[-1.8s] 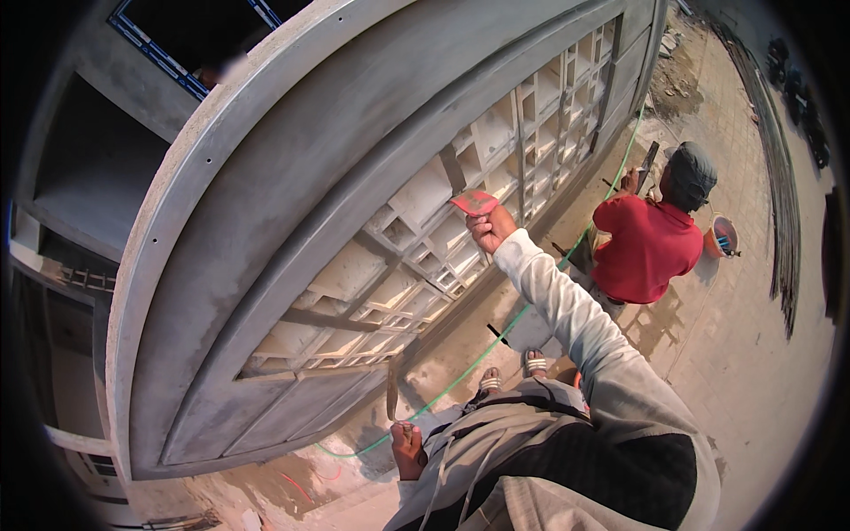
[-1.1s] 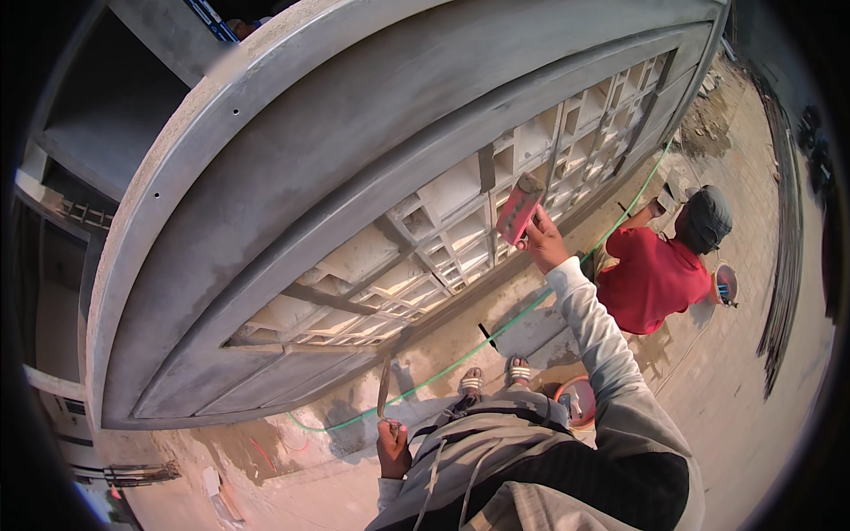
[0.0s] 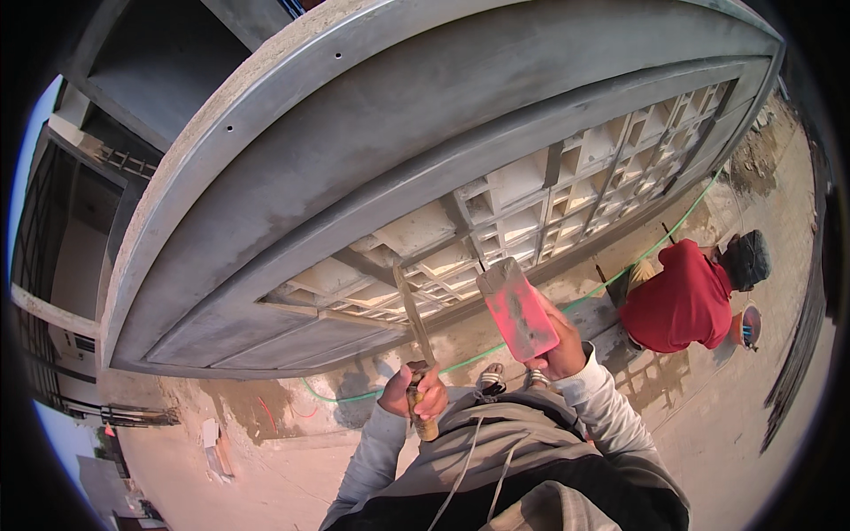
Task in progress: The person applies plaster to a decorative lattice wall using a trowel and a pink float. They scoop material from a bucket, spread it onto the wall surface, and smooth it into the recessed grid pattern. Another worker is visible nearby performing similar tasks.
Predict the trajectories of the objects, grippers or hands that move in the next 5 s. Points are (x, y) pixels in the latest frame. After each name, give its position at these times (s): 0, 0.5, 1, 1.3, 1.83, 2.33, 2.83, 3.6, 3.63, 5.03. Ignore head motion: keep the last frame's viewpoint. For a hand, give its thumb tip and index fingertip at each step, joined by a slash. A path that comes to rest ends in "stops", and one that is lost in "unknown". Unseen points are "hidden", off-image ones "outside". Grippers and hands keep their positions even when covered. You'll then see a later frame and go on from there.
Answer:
pink plastering float: (517, 309) (514, 356) (499, 387) (508, 407) (573, 403) (610, 329) (611, 327) (572, 330) (571, 330) (542, 353)
metal trowel with wooden handle: (418, 339) (426, 356) (437, 371) (437, 384) (418, 356) (529, 350) (530, 370) (494, 362) (494, 362) (465, 342)
left hand: (399, 367)/(419, 391) (418, 372)/(404, 380) (425, 379)/(398, 367) (422, 385)/(396, 373) (400, 362)/(373, 351) (495, 393)/(486, 409) (497, 406)/(476, 413) (472, 406)/(452, 405) (472, 406)/(452, 404) (464, 369)/(460, 363)
right hand: (537, 309)/(516, 285) (518, 377)/(502, 348) (519, 371)/(493, 375) (520, 386)/(500, 391) (586, 392)/(562, 384) (612, 340)/(624, 305) (609, 341)/(606, 313) (586, 327)/(571, 311) (586, 327)/(571, 310) (567, 355)/(539, 358)

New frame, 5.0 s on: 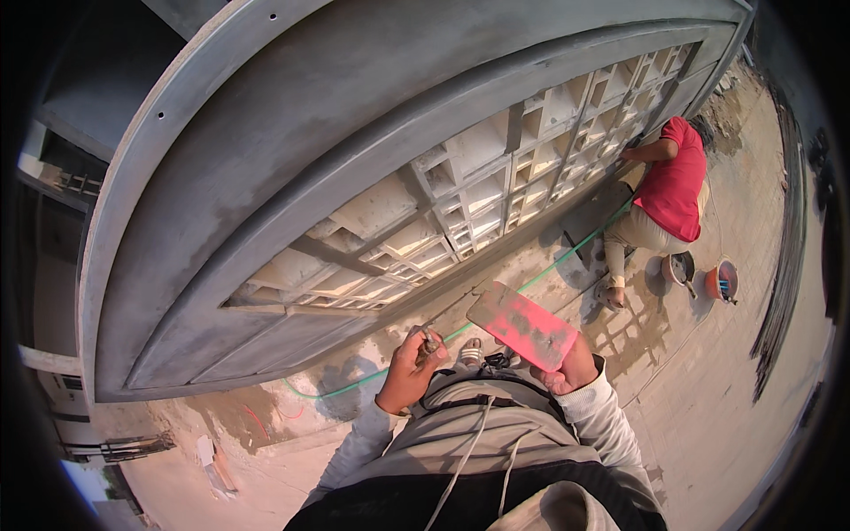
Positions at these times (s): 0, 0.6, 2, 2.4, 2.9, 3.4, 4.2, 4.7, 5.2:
pink plastering float: (523, 325) (526, 330) (530, 197) (552, 215) (565, 237) (589, 221) (543, 159) (541, 152) (555, 175)
metal trowel with wooden handle: (441, 323) (445, 321) (380, 355) (382, 357) (390, 348) (398, 346) (387, 369) stops
left hand: (443, 351)/(438, 345) (445, 352)/(437, 342) (402, 387)/(396, 390) (403, 388)/(397, 391) (411, 377)/(405, 380) (418, 371)/(412, 374) (412, 397)/(406, 399) stops
right hand: (550, 325)/(521, 330) (544, 325)/(520, 304) (536, 205)/(528, 198) (573, 224)/(562, 217) (595, 255)/(590, 242) (601, 250)/(600, 223) (557, 160)/(558, 166) (555, 152)/(551, 155) (558, 183)/(564, 176)

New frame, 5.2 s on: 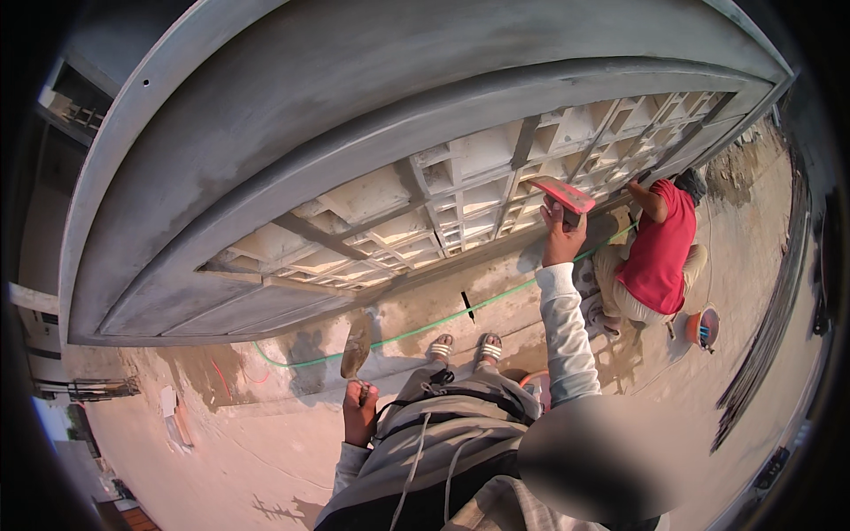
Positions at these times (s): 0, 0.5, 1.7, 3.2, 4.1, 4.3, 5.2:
pink plastering float: (559, 194) (538, 185) (561, 167) (552, 184) (563, 179) (561, 178) (562, 171)
right hand: (561, 203)/(567, 197) (529, 197)/(540, 186) (564, 172)/(563, 168) (552, 190)/(560, 182) (556, 191)/(568, 187) (557, 189)/(568, 186) (571, 186)/(580, 183)

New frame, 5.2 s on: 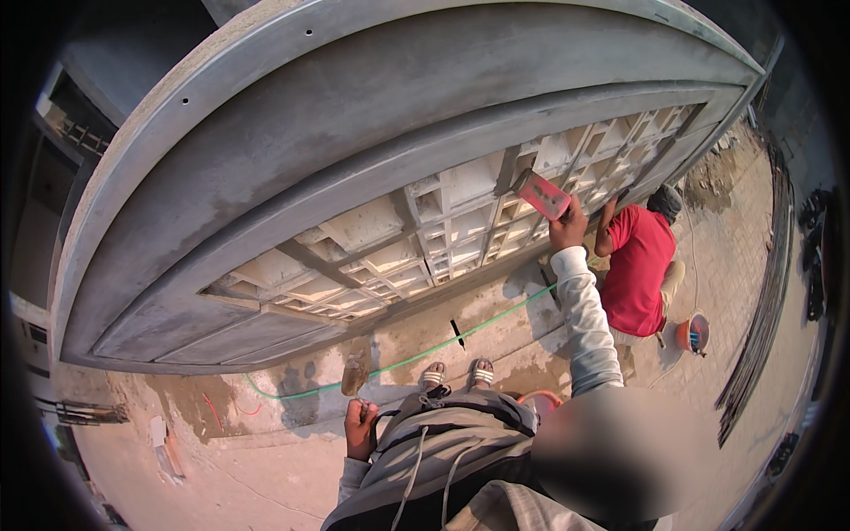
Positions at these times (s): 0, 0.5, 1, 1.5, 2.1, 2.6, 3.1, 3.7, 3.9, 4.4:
pink plastering float: (542, 195) (545, 217) (506, 327) (514, 326) (516, 355) (465, 402) (452, 457) (484, 504) (510, 509) (483, 481)
metal trowel with wooden handle: (353, 380) (353, 378) (379, 360) (430, 342) (447, 348) (413, 356) (447, 385) (512, 472) (504, 450) (360, 389)
left hand: (374, 406)/(370, 409) (373, 405)/(369, 408) (388, 396)/(382, 397) (435, 375)/(428, 368) (443, 391)/(447, 382) (395, 403)/(403, 388) (409, 425)/(431, 404) (457, 493)/(483, 483) (449, 476)/(474, 466) (355, 416)/(352, 409)
right hand: (551, 208)/(559, 205) (551, 227)/(561, 216) (514, 339)/(519, 330) (514, 341)/(522, 328) (517, 372)/(524, 349) (462, 421)/(471, 401) (444, 473)/(452, 459) (479, 517)/(497, 503) (500, 519)/(513, 506) (469, 495)/(478, 479)

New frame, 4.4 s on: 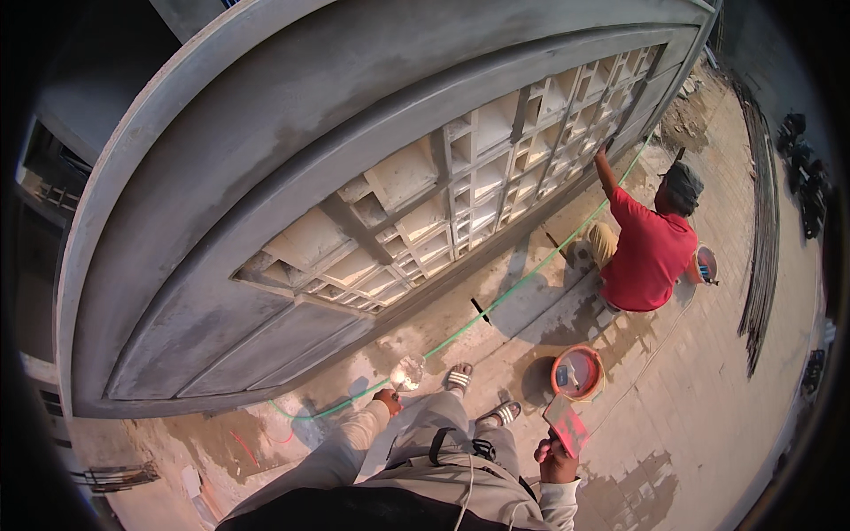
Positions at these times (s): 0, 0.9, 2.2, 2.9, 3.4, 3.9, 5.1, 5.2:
pink plastering float: (566, 425) (588, 469) (763, 424) (797, 310) (773, 286) (728, 301) stops
metal trowel with wooden handle: (404, 378) (408, 402) (624, 387) (716, 298) (710, 278) (673, 255) stops
left hand: (404, 408)/(400, 402) (402, 433)/(399, 425) (626, 413)/(615, 402) (722, 325)/(710, 313) (720, 295)/(709, 290) (680, 266)/(671, 263) (675, 271)/(668, 266) (675, 272)/(668, 267)
right hand: (557, 442)/(558, 427) (580, 484)/(580, 469) (760, 435)/(762, 424) (797, 320)/(797, 315) (777, 289)/(774, 287) (733, 298)/(727, 298) stops

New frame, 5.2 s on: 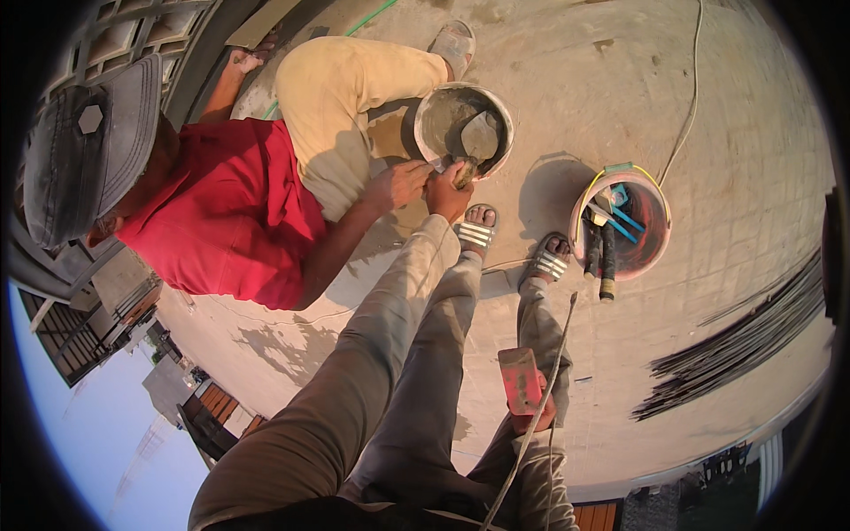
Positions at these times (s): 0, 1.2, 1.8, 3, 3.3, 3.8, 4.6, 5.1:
pink plastering float: (521, 381) hidden outside (217, 492) (207, 483) (176, 433) (132, 354) hidden
metal trowel with wooden handle: (478, 143) outside outside (266, 507) (253, 487) (220, 454) (149, 370) (115, 330)
left hand: (472, 186)/(462, 165) outside outside outside/(283, 523) (270, 511)/(264, 501) (234, 476)/(228, 468) (160, 388)/(162, 382) (124, 340)/(127, 338)
right hand: (541, 386)/(533, 368) (366, 479)/(372, 485) outside (201, 478)/(204, 487) (196, 471)/(198, 477) (174, 434)/(177, 430) (128, 350)/(132, 352) (109, 325)/(111, 321)

